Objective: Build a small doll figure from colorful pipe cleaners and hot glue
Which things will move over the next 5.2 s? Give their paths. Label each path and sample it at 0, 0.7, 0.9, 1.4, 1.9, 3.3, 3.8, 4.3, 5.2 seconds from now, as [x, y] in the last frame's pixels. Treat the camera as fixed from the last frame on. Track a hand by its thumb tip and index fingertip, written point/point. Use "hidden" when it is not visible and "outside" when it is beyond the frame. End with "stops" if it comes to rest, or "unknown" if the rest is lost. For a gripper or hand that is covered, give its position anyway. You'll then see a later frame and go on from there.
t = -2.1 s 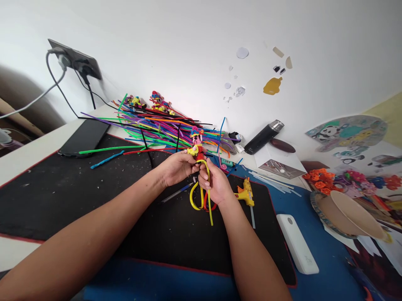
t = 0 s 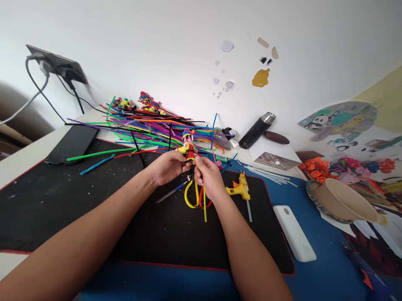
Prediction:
left hand: [187, 161]/[191, 155] [192, 162]/[196, 153] [194, 163]/[196, 152] [197, 162]/[197, 152] [198, 161]/[195, 155] [194, 154]/[194, 153] [193, 155]/[195, 152] stops

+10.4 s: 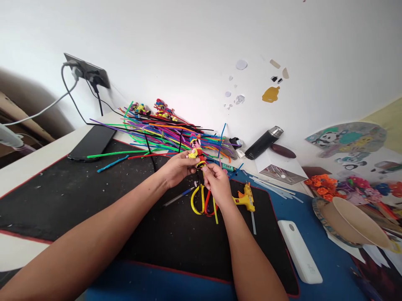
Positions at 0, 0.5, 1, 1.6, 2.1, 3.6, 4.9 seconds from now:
yellow pipe cleaner: [214, 200] [214, 206] [216, 212] [208, 174] [206, 173] [217, 201] [200, 167]

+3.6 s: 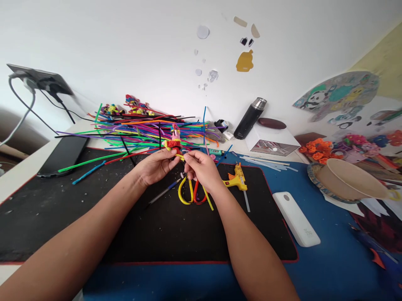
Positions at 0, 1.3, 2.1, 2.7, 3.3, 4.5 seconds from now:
yellow pipe cleaner: [203, 188] [182, 158] [182, 158] [203, 191] [206, 190] [197, 192]
left hand: [177, 153]/[173, 148] [178, 153]/[177, 149] [180, 154]/[178, 150] [180, 153]/[178, 151] stops

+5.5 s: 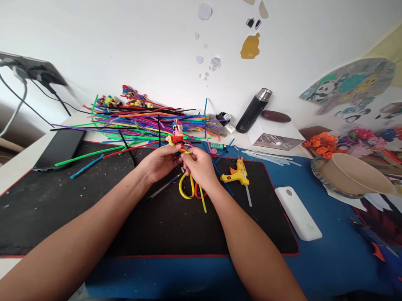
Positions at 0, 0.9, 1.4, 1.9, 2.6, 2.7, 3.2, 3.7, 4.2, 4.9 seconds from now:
yellow pipe cleaner: [200, 188] [207, 195] [209, 197] [189, 154] [184, 151] [184, 151] [204, 185] [208, 185] [202, 182] [202, 182]
right hand: [181, 154]/[185, 160] [182, 154]/[184, 159] [183, 153]/[186, 157] [185, 153]/[188, 150] [184, 153]/[185, 156] [183, 153]/[184, 157] [179, 151]/[182, 159] [180, 151]/[182, 160] [180, 147]/[180, 157] [183, 146]/[186, 151]

